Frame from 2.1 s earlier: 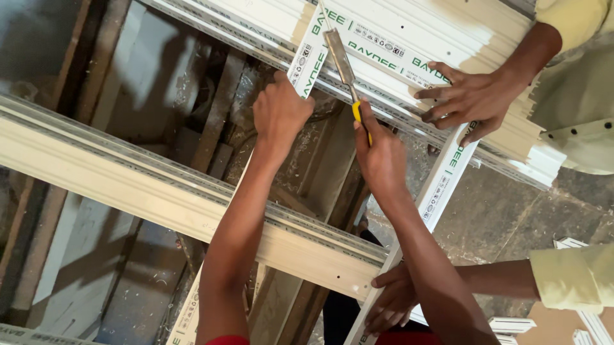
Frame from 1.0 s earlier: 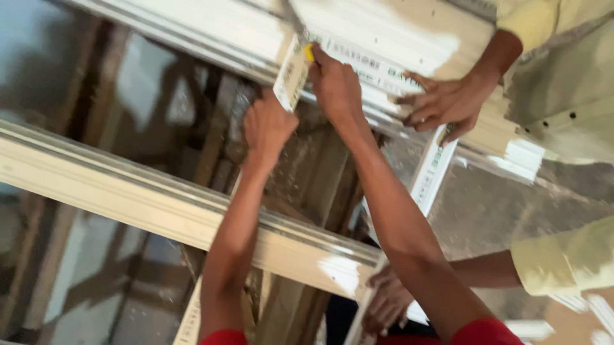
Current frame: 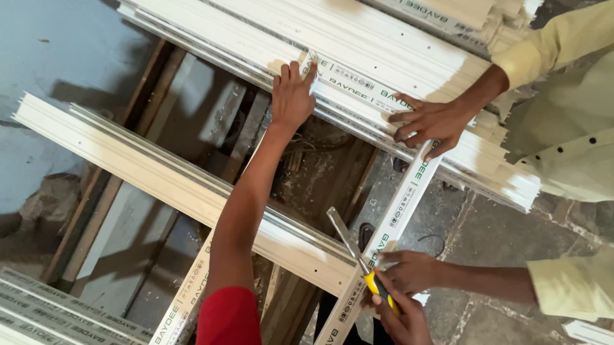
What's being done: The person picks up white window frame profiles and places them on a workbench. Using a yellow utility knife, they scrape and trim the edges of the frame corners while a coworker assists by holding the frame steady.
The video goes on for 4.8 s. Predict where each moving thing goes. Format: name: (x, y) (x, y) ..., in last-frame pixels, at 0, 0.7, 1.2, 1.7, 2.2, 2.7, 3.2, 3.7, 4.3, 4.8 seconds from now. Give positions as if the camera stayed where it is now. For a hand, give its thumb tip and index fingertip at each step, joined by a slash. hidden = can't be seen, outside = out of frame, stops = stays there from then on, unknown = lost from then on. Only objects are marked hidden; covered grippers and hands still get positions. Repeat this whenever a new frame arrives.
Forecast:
yellow-handled chisel: (364, 266) (409, 262) (348, 239) hidden outside (181, 212) (230, 312) outside outside outside
white window frame: (257, 158) (236, 207) (121, 311) outside outside (281, 276) (190, 273) (184, 288) (182, 304) (179, 302)
left hand: (304, 95)/(313, 62) (227, 251)/(189, 235) outside unknown
right hand: (376, 300)/(376, 273) (402, 275)/(398, 266) (349, 260)/(343, 261) unknown

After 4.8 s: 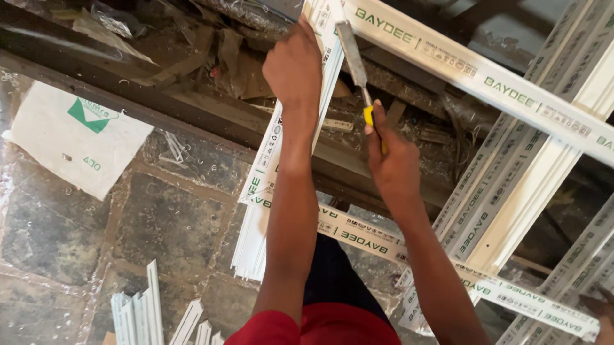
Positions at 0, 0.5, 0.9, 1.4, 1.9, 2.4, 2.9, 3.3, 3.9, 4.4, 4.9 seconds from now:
yellow-handled chisel: (366, 96) (356, 68) (338, 5) (369, 127) (367, 103) (364, 101) (359, 99) (348, 65) (359, 105) (348, 77) (325, 10)
white window frame: (518, 96) (529, 104) (532, 111) (522, 102) (510, 102) (510, 101) (515, 101) (516, 103) (534, 104) (532, 104) (543, 105)
left hand: (301, 18)/(301, 47) (299, 19)/(300, 48) (293, 12)/(293, 47) (293, 32)/(294, 59) (290, 28)/(292, 56) (289, 27)/(293, 58) stops
right hand: (368, 132)/(376, 103) (357, 97)/(366, 62) (331, 37)/(340, 11) (373, 159)/(378, 138) (370, 135)/(376, 110) (368, 136)/(373, 110) (362, 133)/(369, 104) (349, 92)/(353, 61) (358, 137)/(368, 111) (351, 115)/(359, 86) (335, 51)/(340, 19)

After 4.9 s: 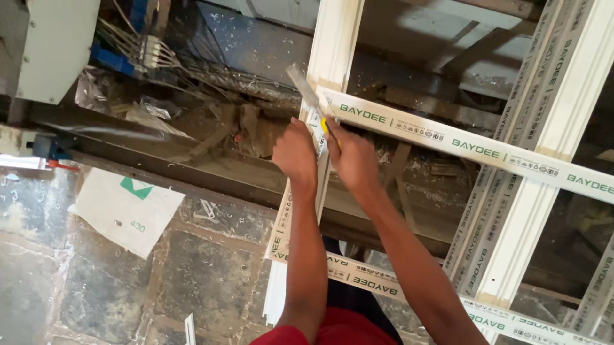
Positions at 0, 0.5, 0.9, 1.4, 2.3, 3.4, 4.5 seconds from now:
yellow-handled chisel: (319, 112) (335, 126) (379, 198) outside outside outside outside
white window frame: (508, 157) (502, 157) (533, 170) (544, 173) (578, 203) outside (588, 192)
left hand: (293, 119)/(298, 138) (296, 122)/(301, 144) (280, 118)/(275, 131) outside outside outside outside
right hand: (330, 138)/(331, 116) (343, 155)/(345, 134) (392, 218)/(389, 194) outside outside outside outside

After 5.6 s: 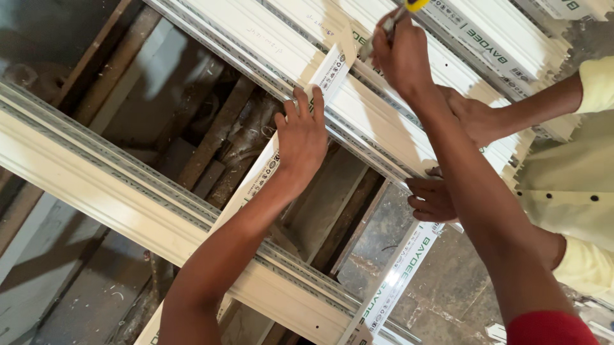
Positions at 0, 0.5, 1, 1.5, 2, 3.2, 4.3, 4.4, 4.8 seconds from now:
yellow-handled chisel: (397, 15) (405, 121) (379, 108) (378, 103) (378, 103) (395, 105) (367, 136) (373, 125) (374, 123)
white window frame: (253, 184) (253, 161) (238, 177) (235, 173) (234, 173) (253, 191) (253, 187) (253, 187) (237, 193)
left hand: (314, 125)/(310, 86) (323, 77)/(320, 63) (324, 29)/(332, 26) (319, 25)/(318, 24) (321, 22)/(319, 24) (306, 122)/(299, 125) (265, 57)/(200, 20) (288, 73)/(248, 46) (322, 97)/(298, 89)
right hand: (375, 30)/(380, 30) (357, 133)/(360, 130) (343, 129)/(348, 127) (343, 126)/(347, 125) (341, 128)/(347, 126) (351, 122)/(354, 120) (369, 170)/(378, 145) (373, 153)/(383, 127) (376, 150)/(384, 128)

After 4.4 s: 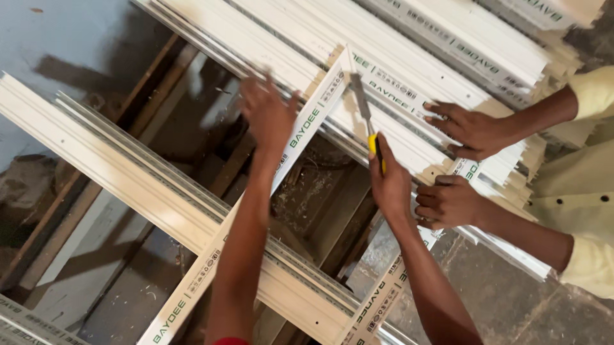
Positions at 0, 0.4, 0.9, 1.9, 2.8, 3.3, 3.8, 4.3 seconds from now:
yellow-handled chisel: (370, 132) (371, 130) (369, 131) (364, 131) (360, 119) (358, 117) (356, 113) (356, 111)
white window frame: (230, 225) (247, 194) (283, 181) (259, 180) (257, 183) stops
left hand: (294, 90)/(259, 68) (324, 109)/(303, 103) (328, 102)/(296, 108) (329, 99)/(303, 114) stops
right hand: (371, 158)/(380, 135) (374, 156)/(381, 135) (372, 157)/(378, 135) (365, 160)/(372, 137) (361, 147)/(369, 123) (358, 145)/(367, 121) (355, 141)/(364, 118) (354, 141)/(366, 116)

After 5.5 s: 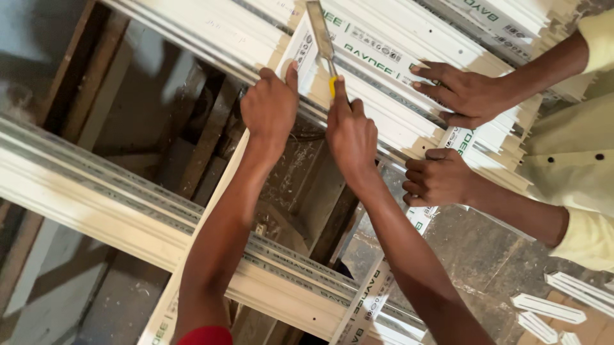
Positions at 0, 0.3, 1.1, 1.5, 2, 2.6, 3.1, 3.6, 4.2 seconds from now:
yellow-handled chisel: (331, 69) (328, 7) (354, 112) (352, 109) (354, 109) (352, 109) (351, 108) (361, 90) (356, 104)
right hand: (336, 112)/(344, 85) (329, 58)/(336, 28) (359, 150)/(365, 124) (357, 146)/(363, 120) (358, 145)/(365, 120) (357, 146)/(363, 120) (354, 142)/(361, 116) (364, 125)/(371, 99) (362, 143)/(367, 116)

